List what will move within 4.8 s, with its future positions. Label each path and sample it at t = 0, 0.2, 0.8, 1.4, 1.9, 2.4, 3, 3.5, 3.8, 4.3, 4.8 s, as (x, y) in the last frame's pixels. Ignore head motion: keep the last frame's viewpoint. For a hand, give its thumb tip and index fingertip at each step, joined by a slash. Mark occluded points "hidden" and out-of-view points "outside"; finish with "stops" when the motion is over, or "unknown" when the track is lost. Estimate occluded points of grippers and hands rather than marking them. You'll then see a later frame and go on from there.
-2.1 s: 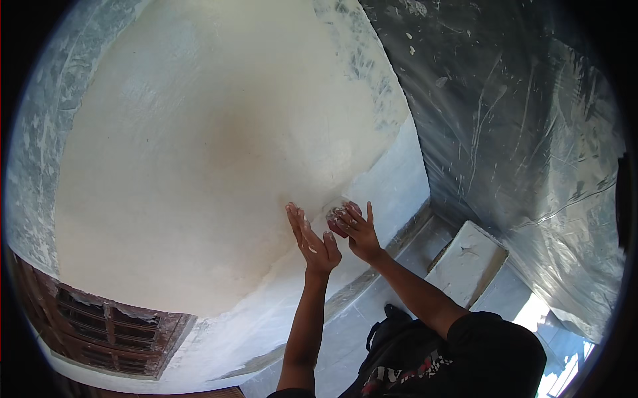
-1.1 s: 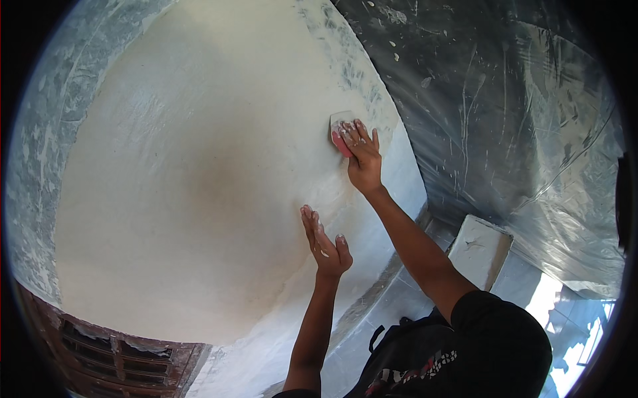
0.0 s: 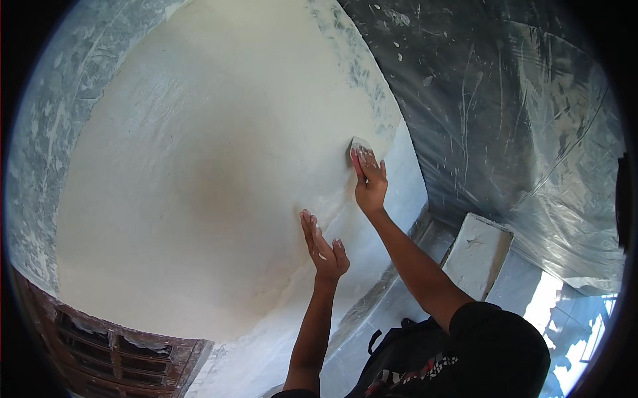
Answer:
red plastic putty scraper: (360, 156) (332, 243) (318, 247) (332, 226) (305, 176) (264, 112) (291, 125) (300, 153) (337, 219) (412, 257) (483, 290)
left hand: (330, 241)/(310, 221) (323, 248)/(302, 229) (317, 256)/(294, 236) (317, 254)/(292, 238) (330, 250)/(304, 236) (326, 242)/(300, 230) (333, 240)/(310, 227) (326, 244)/(303, 232) (334, 255)/(310, 245) (392, 289)/(375, 278) (452, 320)/(437, 311)
right hand: (359, 183)/(353, 165) (341, 252)/(332, 242) (336, 252)/(324, 242) (345, 234)/(329, 230) (319, 189)/(301, 186) (281, 124)/(257, 116) (311, 145)/(292, 137) (312, 169)/(295, 163) (349, 229)/(334, 228) (415, 250)/(410, 245) (487, 289)/(483, 282)

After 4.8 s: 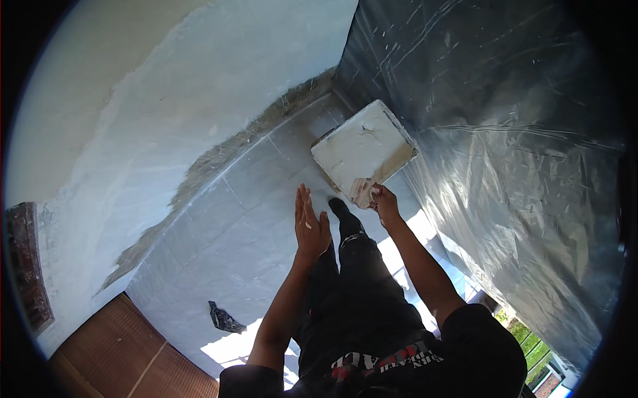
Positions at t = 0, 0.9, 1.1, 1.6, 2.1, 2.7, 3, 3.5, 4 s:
red plastic putty scraper: (364, 193) (391, 197) (395, 187) (379, 176) (367, 187) (365, 190) (372, 182) (349, 141) (54, 154)
left hand: (321, 211)/(307, 191) (360, 210)/(347, 197) (361, 210)/(347, 197) (356, 212)/(342, 201) (352, 209)/(335, 200) (348, 210)/(331, 200) (342, 212)/(323, 202) (296, 190)/(261, 180) (63, 271)/(35, 278)
right hand: (369, 195)/(367, 185) (397, 215)/(384, 204) (404, 198)/(395, 189) (385, 174)/(379, 172) (372, 186)/(365, 184) (364, 184)/(355, 182) (374, 173)/(367, 169) (363, 139)/(346, 114) (57, 154)/(44, 116)

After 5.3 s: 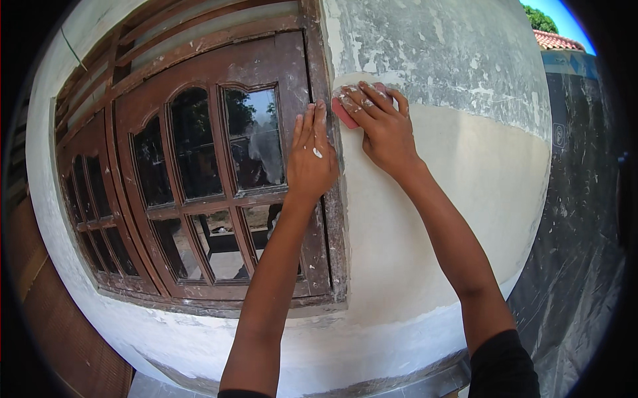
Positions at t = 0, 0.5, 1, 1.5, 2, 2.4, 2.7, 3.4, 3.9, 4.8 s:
red plastic putty scraper: (357, 104) (362, 128) (362, 120) (366, 97) (358, 98) (358, 112) (356, 127) (369, 155) (383, 143) (387, 160)
right hand: (368, 121)/(345, 101) (372, 141)/(348, 118) (373, 140)/(347, 116) (380, 122)/(353, 95) (371, 119)/(345, 91) (369, 134)/(345, 106) (365, 153)/(343, 127) (381, 168)/(355, 142) (397, 165)/(373, 136) (399, 178)/(377, 150)

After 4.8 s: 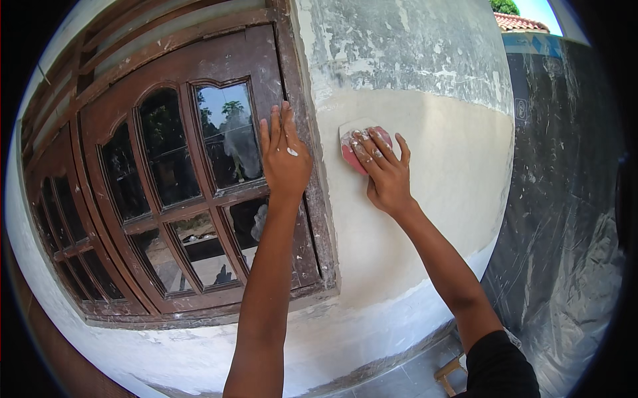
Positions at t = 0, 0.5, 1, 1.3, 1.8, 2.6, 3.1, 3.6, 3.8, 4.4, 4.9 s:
red plastic putty scraper: (363, 145) (352, 141) (358, 131) (352, 74) (348, 135) (355, 146) (358, 115) (422, 291) (452, 319) (496, 364) (500, 387)
right hand: (375, 162)/(352, 136) (363, 162)/(339, 139) (371, 154)/(349, 127) (367, 97)/(346, 66) (357, 154)/(332, 130) (364, 168)/(343, 146) (365, 135)/(345, 111) (429, 295)/(424, 284) (459, 319)/(454, 313) (502, 364)/(496, 362) (506, 390)/(498, 387)

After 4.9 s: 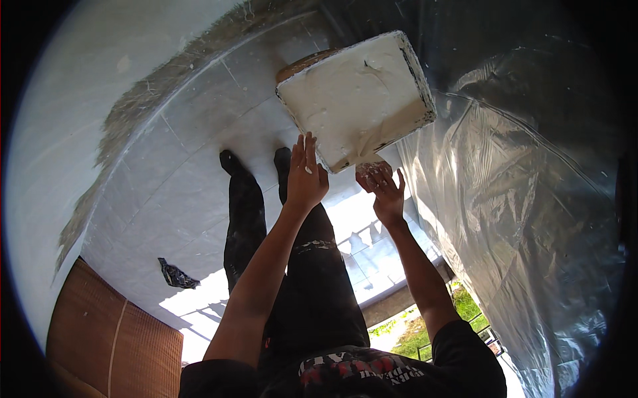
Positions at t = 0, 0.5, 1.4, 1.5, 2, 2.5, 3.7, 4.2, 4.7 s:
red plastic putty scraper: (372, 173) (369, 179) (358, 158) (359, 158) (377, 160) (390, 124) hidden hidden hidden
left hand: (316, 166)/(311, 134) (319, 168)/(313, 136) (305, 166)/(297, 137) (303, 166)/(294, 137) (293, 166)/(283, 134) (203, 168)/(153, 131) unknown
right hand: (381, 186)/(368, 171) (380, 194)/(368, 180) (375, 160)/(365, 157) (376, 159)/(366, 157) (386, 154)/(377, 142) (417, 145)/(407, 100) unknown

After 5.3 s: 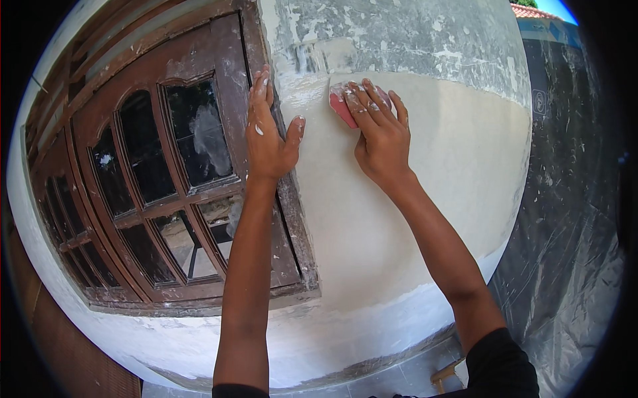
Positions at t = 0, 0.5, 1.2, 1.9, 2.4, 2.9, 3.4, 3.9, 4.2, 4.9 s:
red plastic putty scraper: (355, 101) (347, 78) (366, 74) (358, 113) (371, 85) (355, 96) (364, 90) (371, 84) (370, 126) (348, 86)
left hand: (304, 114)/(264, 74) (304, 116)/(264, 75) (303, 116)/(267, 75) (295, 119)/(263, 81) (295, 119)/(265, 81) (294, 119)/(265, 81) (292, 119)/(265, 83) (296, 119)/(269, 82) (293, 121)/(266, 84) (298, 120)/(271, 85)
right hand: (368, 120)/(345, 91) (362, 107)/(337, 76) (378, 103)/(357, 71) (370, 129)/(348, 101) (384, 111)/(364, 81) (367, 125)/(343, 97) (377, 123)/(353, 93) (384, 118)/(360, 88) (384, 144)/(359, 119) (363, 122)/(338, 95)

